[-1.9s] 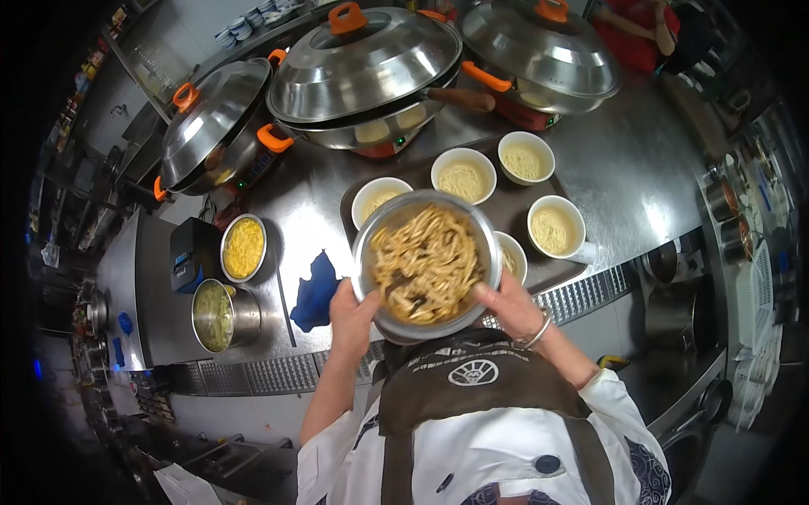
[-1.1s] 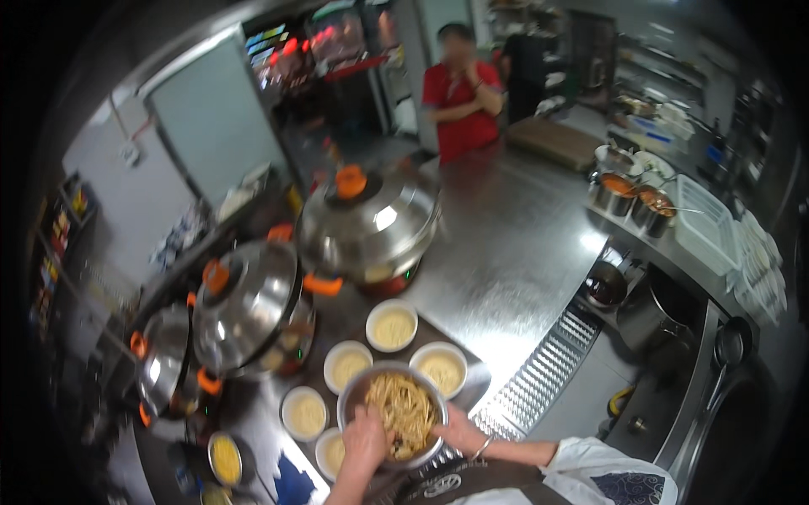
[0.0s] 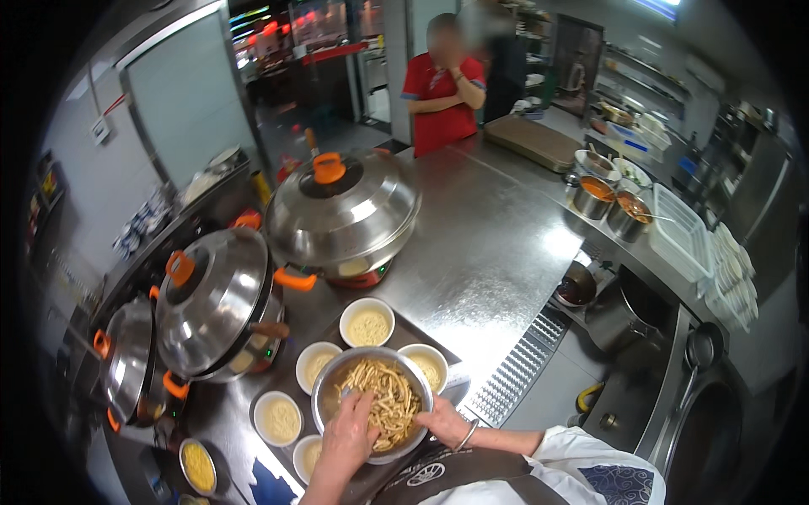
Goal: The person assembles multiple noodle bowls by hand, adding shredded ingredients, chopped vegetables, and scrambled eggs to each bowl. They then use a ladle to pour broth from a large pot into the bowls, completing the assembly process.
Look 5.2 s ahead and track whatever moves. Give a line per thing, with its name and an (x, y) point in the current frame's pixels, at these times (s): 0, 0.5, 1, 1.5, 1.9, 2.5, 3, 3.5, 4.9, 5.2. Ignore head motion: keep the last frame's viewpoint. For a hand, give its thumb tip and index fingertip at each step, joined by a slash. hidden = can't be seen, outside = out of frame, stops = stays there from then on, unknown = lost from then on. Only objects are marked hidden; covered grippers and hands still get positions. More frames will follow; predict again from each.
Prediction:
steel bowl of shredded mushrooms: (372, 405) (387, 403) (381, 406) (379, 407) (381, 407) (380, 406) (381, 404) (391, 399) stops
left hand: (377, 431)/(370, 396) (394, 429)/(385, 392) (386, 426)/(387, 398) (379, 420)/(375, 390) (378, 415)/(379, 396) (383, 420)/(377, 390) (377, 408)/(378, 390) (385, 397)/(381, 379) (270, 396)/(271, 388) (274, 410)/(271, 404)
right hand: (414, 419)/(406, 396) (434, 414)/(419, 393) (427, 416)/(414, 397) (427, 418)/(412, 398) (426, 417)/(411, 396) (426, 417)/(410, 397) (426, 415)/(414, 394) (438, 411)/(422, 398) (440, 412)/(426, 389) (442, 412)/(429, 388)

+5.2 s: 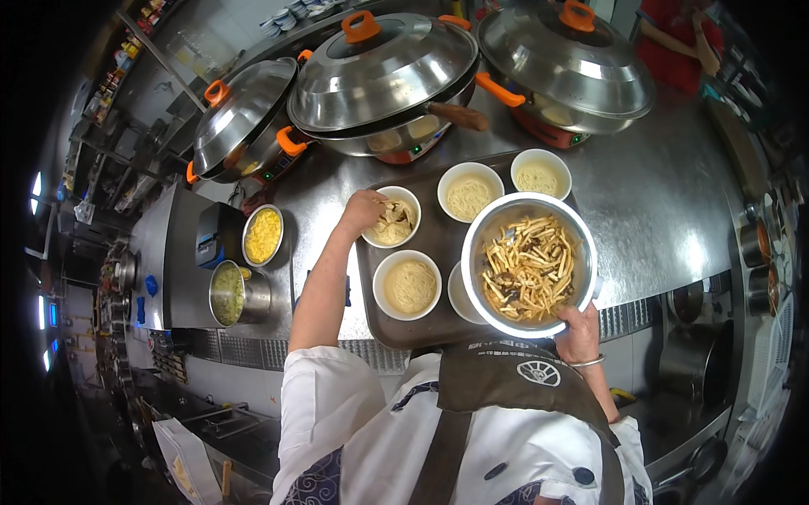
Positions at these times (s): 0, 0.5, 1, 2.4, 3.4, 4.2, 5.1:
steel bowl of shredded mushrooms: (528, 265) (530, 267) (538, 264) (542, 264) (553, 267) (590, 278) (572, 278)
left hand: (385, 208)/(385, 201) (371, 203)/(375, 199) (407, 175)/(414, 172) (563, 249)/(566, 246) (463, 171)/(461, 171) (521, 168)/(527, 163) (590, 273)/(596, 263)
right hand: (559, 311)/(561, 279) (561, 312)/(562, 279) (568, 312)/(569, 283) (564, 312)/(570, 286) (576, 317)/(583, 288) (600, 331)/(608, 307) (585, 327)/(592, 302)

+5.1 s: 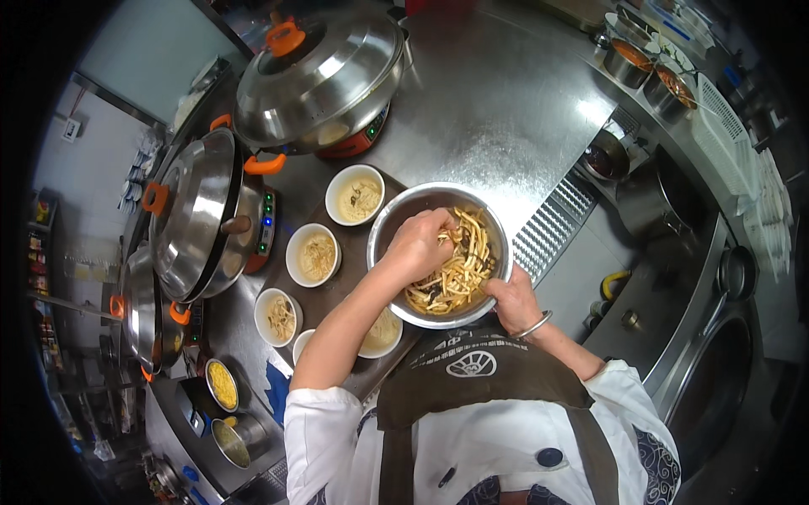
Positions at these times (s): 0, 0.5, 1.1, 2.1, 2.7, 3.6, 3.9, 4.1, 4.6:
steel bowl of shredded mushrooms: (440, 255) (439, 251) (465, 252) (496, 238) (488, 245) (465, 253) (460, 252) (461, 251) (450, 252)
left hand: (448, 241)/(450, 227) (433, 225)/(438, 219) (342, 168)/(348, 162) (380, 210)/(382, 208) (393, 221)/(396, 217) (461, 253)/(460, 242) (437, 239)/(437, 223) (379, 259)/(379, 234) (371, 319)/(365, 313)
right hand: (485, 287)/(478, 259) (481, 277)/(475, 264) (505, 287)/(499, 260) (533, 279)/(530, 251) (526, 282)/(523, 259) (505, 285)/(500, 262) (500, 284)/(495, 260) (508, 282)/(499, 255) (501, 278)/(488, 250)

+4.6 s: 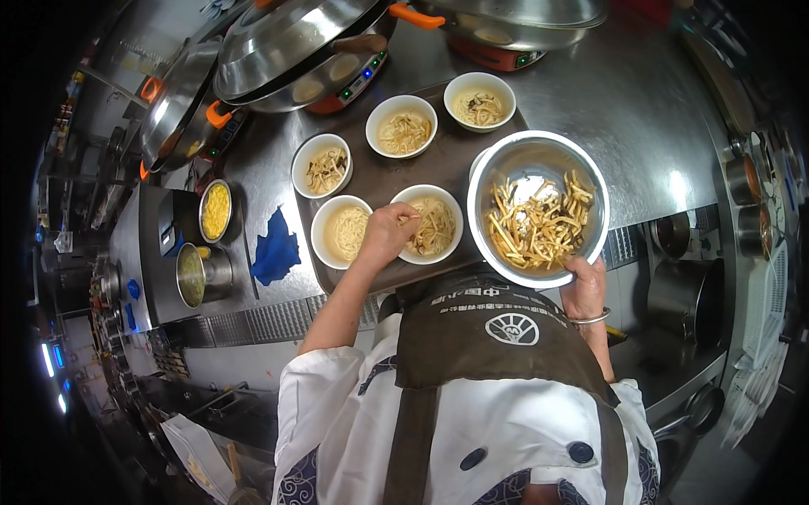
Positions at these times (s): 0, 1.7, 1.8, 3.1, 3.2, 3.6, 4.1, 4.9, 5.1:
steel bowl of shredded mushrooms: (537, 208) (538, 211) (538, 210) (522, 214) (521, 212) (530, 211) (526, 209) (502, 213) (503, 215)
left hand: (418, 221)/(414, 213) (417, 231)/(413, 232) (417, 231)/(413, 232) (496, 242)/(509, 227) (499, 235)/(511, 221) (460, 213)/(463, 196) (339, 232)/(333, 228) (484, 244)/(484, 235) (486, 237)/(483, 235)
right hand: (569, 262)/(569, 230) (568, 261)/(572, 230) (569, 261)/(572, 230) (555, 263)/(556, 236) (553, 263)/(555, 235) (561, 258)/(562, 230) (559, 257)/(560, 226) (537, 260)/(538, 236) (538, 262)/(538, 238)

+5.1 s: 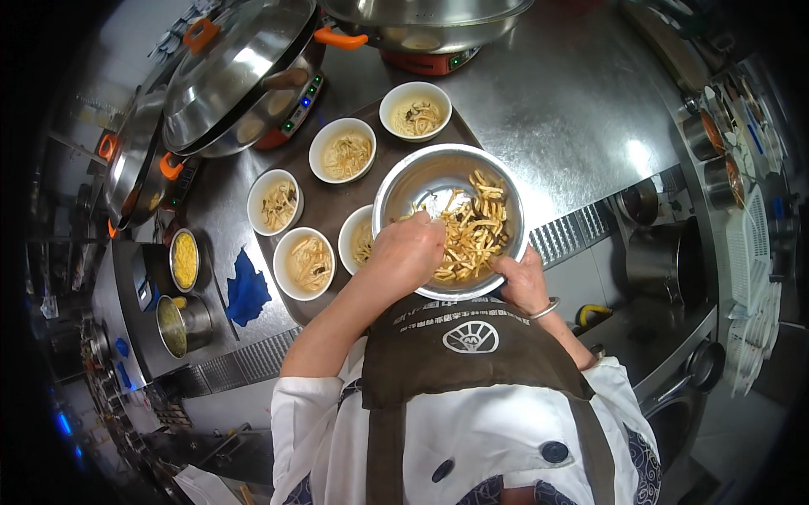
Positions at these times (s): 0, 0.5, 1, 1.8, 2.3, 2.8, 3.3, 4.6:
steel bowl of shredded mushrooms: (451, 221) (442, 218) (445, 218) (446, 213) (425, 213) (241, 255) (191, 286) (232, 261)
left hand: (436, 246)/(433, 245) (428, 253)/(425, 250) (422, 231)/(428, 223) (284, 261)/(283, 258) (357, 270)/(352, 251) (258, 292)/(249, 278) (215, 315)/(210, 303) (245, 297)/(244, 297)
right hand: (494, 261)/(491, 237) (481, 259)/(480, 234) (485, 256)/(481, 233) (487, 253)/(483, 227) (472, 247)/(466, 221) (406, 237)/(394, 218) (381, 248)/(371, 236) (383, 265)/(372, 258)

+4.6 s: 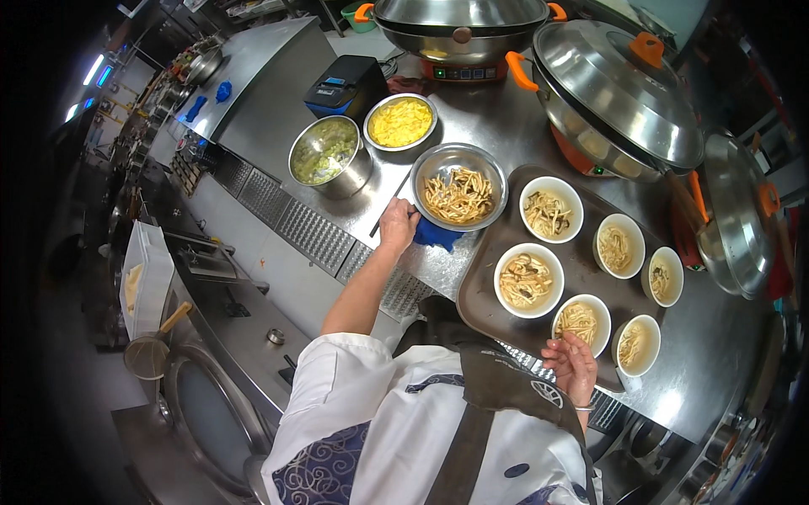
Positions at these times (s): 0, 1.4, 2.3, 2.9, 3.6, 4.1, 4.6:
steel pot of chopped green vegetables: (330, 155) (390, 145) (586, 267) (612, 290) (620, 409) (606, 426) (599, 440)
left hand: (415, 213)/(413, 212) (354, 170)/(365, 154) (578, 279)/(601, 245) (609, 322)/(614, 317) (617, 210)/(618, 206) (561, 196)/(555, 194) (627, 228)/(623, 225)
right hand: (575, 347)/(569, 331) (550, 280)/(549, 261) (607, 326)/(635, 310) (618, 349)/(636, 338) (600, 446)/(601, 435) (585, 459)/(583, 451) (576, 471)/(577, 463)

